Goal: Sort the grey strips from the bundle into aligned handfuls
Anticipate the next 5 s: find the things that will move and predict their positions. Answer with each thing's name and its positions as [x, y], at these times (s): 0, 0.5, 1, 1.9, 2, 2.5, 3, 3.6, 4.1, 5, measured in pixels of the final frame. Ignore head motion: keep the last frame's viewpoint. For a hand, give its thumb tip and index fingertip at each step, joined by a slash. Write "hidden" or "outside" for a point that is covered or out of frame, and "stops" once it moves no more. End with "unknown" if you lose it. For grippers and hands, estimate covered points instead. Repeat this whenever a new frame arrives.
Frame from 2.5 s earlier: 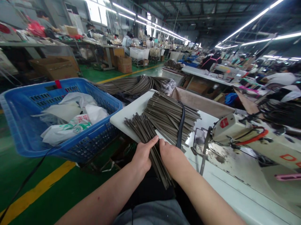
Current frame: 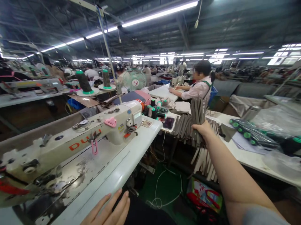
right hand: [191, 127]/[196, 122] [188, 124]/[202, 123] unknown

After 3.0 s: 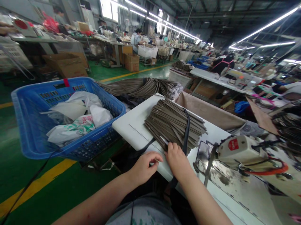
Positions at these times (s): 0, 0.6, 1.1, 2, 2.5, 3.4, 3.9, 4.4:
handful of grey strips: [161, 138] [163, 146] [164, 159] [164, 162] [162, 163] [162, 161] [161, 164] [158, 165]
left hand: [156, 164]/[163, 162] [162, 155]/[162, 150] [163, 153]/[162, 154] [161, 156]/[159, 156] [162, 156]/[156, 158] [154, 156]/[153, 157] [164, 157]/[159, 158] [156, 156]/[154, 160]
right hand: [168, 151]/[168, 150] [163, 155]/[164, 157] [163, 161]/[162, 160] [164, 164]/[163, 161] [162, 165]/[162, 161] [166, 163]/[164, 165] [164, 165]/[162, 161] [165, 165]/[165, 167]

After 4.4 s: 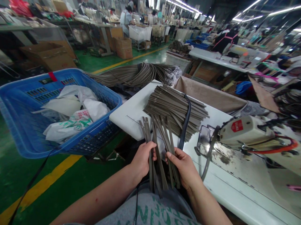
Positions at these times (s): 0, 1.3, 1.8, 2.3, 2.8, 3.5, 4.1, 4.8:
handful of grey strips: [160, 153] [154, 152] [153, 151] [145, 147] [147, 150] [145, 151] [148, 153] [154, 155]
handful of grey strips: hidden hidden hidden hidden [160, 125] [196, 138] [172, 159] [173, 162]
left hand: [158, 144]/[156, 148] [158, 146]/[158, 143] [165, 145]/[161, 145] [151, 136]/[151, 134] [152, 137]/[152, 140] [153, 138]/[153, 139] [155, 142]/[156, 141] [168, 149]/[169, 150]
right hand: [167, 152]/[167, 154] [168, 149]/[166, 154] [164, 151]/[163, 158] [169, 134]/[172, 129] [170, 135]/[170, 134] [188, 151]/[188, 151] [171, 159]/[168, 160] [170, 162]/[167, 162]

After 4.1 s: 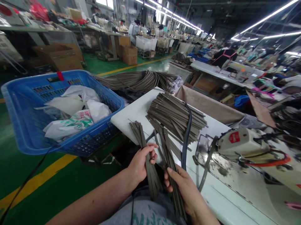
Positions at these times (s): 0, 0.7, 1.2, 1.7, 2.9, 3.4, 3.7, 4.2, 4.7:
handful of grey strips: [147, 157] [152, 160] [155, 161] [154, 163] [155, 155] [155, 151] [156, 149] [141, 154] [143, 153]
handful of grey strips: [170, 166] [172, 169] [173, 172] [172, 173] hidden hidden hidden [185, 157] [171, 135]
left hand: [155, 147]/[156, 147] [167, 155]/[168, 156] [172, 165]/[170, 163] [171, 166]/[167, 163] [172, 165]/[167, 163] unknown
right hand: [170, 166]/[167, 167] [168, 168]/[165, 169] [169, 172]/[167, 170] [168, 173]/[166, 170] unknown

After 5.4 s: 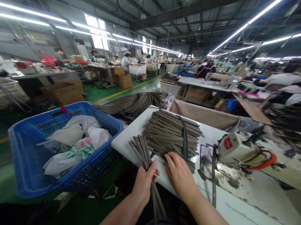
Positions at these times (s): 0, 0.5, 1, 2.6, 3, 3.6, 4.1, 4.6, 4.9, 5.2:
handful of grey strips: [150, 174] [161, 165] [169, 175] [170, 180] [165, 175] [167, 171] [164, 175] [152, 183] stops
left hand: [157, 160]/[154, 167] [173, 171]/[170, 180] [185, 193]/[180, 190] [185, 188]/[181, 194] [177, 174]/[174, 184] [176, 176]/[173, 166] [173, 175]/[172, 170] [152, 159]/[154, 170] [155, 162]/[156, 172] [156, 162]/[156, 171]
right hand: [168, 165]/[164, 156] [157, 198]/[157, 195] [158, 205]/[158, 197] [163, 213]/[159, 210] [167, 214]/[164, 209] [175, 198]/[168, 205] [168, 205]/[162, 198] [179, 172]/[177, 169] [174, 170]/[175, 156] [173, 166]/[177, 154]

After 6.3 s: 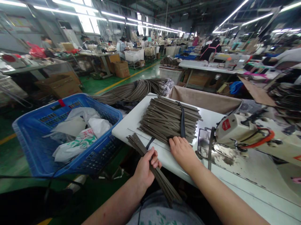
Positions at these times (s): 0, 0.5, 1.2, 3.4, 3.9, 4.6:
handful of grey strips: hidden [165, 137] [166, 160] hidden hidden [174, 169]
left hand: [154, 147]/[155, 154] [156, 146]/[159, 149] [159, 152]/[158, 154] unknown
right hand: [173, 145]/[170, 142] [170, 146]/[170, 147] [162, 164]/[162, 161] unknown

